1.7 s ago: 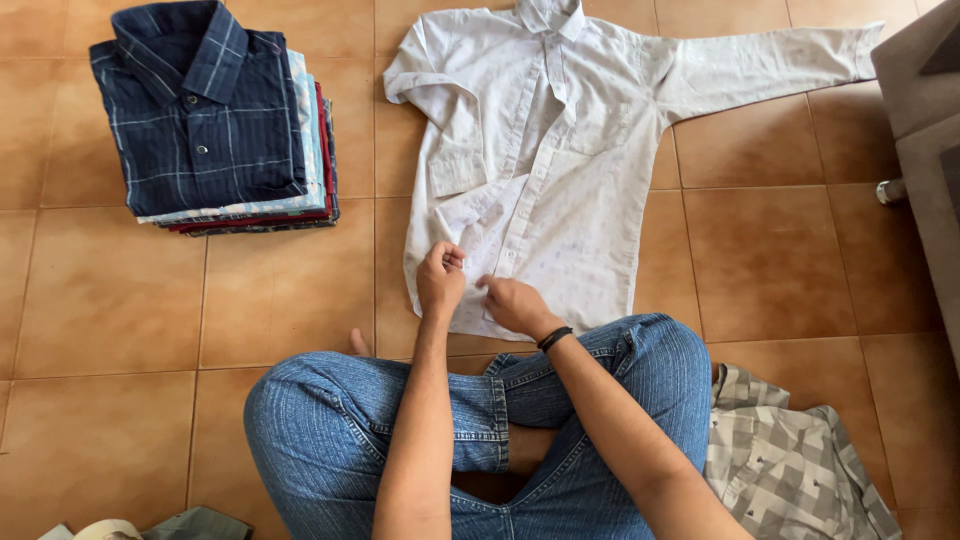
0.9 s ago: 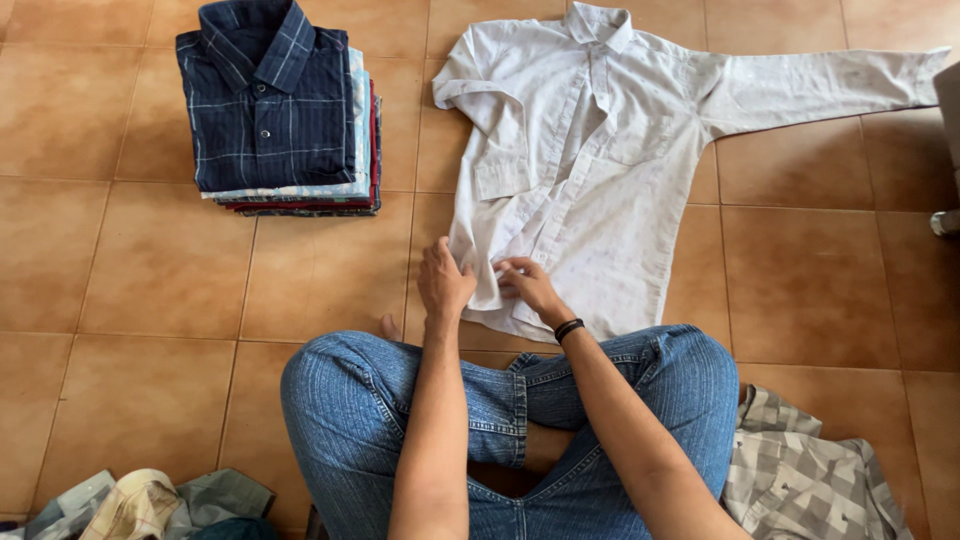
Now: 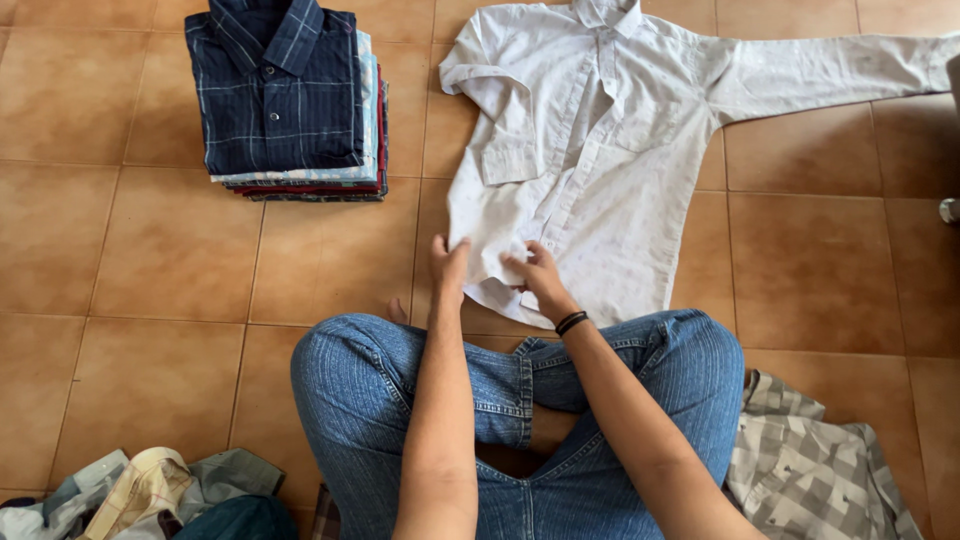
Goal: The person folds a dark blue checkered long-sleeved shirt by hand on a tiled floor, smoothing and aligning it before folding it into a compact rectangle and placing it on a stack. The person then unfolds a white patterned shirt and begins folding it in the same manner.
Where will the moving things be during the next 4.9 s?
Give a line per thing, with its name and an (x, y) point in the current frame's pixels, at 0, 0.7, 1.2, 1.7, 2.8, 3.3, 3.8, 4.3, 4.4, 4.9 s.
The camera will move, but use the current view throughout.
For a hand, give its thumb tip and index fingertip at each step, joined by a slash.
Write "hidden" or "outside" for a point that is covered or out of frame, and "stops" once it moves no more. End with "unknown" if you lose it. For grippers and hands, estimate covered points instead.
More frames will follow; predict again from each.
white patterned long-sleeved shirt: (585, 156) (583, 164) (582, 166) (570, 165) (591, 152) (584, 181) (591, 183) (568, 181) stops
gray and beige checkered shirt: (813, 471) (813, 471) (813, 471) (813, 471) (813, 471) (813, 471) (813, 471) (813, 471) (813, 471) (910, 488)
left hand: (466, 238)/(459, 236) (469, 263)/(463, 240) (453, 256)/(454, 245) (412, 265)/(417, 257) (443, 270)/(448, 263) (446, 297)/(451, 299) (446, 320)/(445, 325) (398, 476)/(401, 467) outside (302, 325)/(299, 313)
right hand: (506, 256)/(512, 248) (546, 276)/(555, 240) (565, 260)/(555, 246) (517, 319)/(511, 304) (710, 258)/(729, 244) (709, 297)/(712, 286) (729, 383)/(741, 364) (749, 447)/(739, 421) (703, 444)/(696, 420) (754, 427)/(781, 409)

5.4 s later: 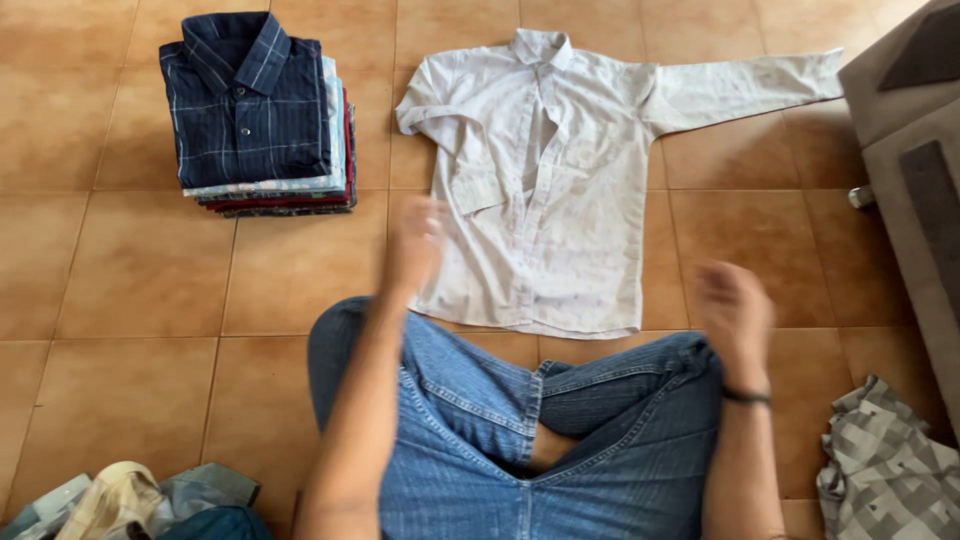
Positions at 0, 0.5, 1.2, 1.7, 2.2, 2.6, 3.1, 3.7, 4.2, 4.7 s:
left hand: (431, 242)/(433, 221) (528, 311)/(531, 304) (517, 306)/(522, 299) (451, 238)/(441, 242) (437, 232)/(440, 237) (421, 228)/(424, 228) (442, 223)/(437, 214) (519, 252)/(520, 241) (520, 334)/(525, 326) (530, 278)/(529, 271)
right hand: (698, 289)/(703, 275) (553, 325)/(549, 308) (557, 319)/(553, 307) (516, 321)/(523, 294) (535, 306)/(532, 298) (692, 249)/(691, 245) (686, 259)/(685, 259) (600, 268)/(588, 260) (567, 328)/(560, 323) (537, 282)/(552, 270)

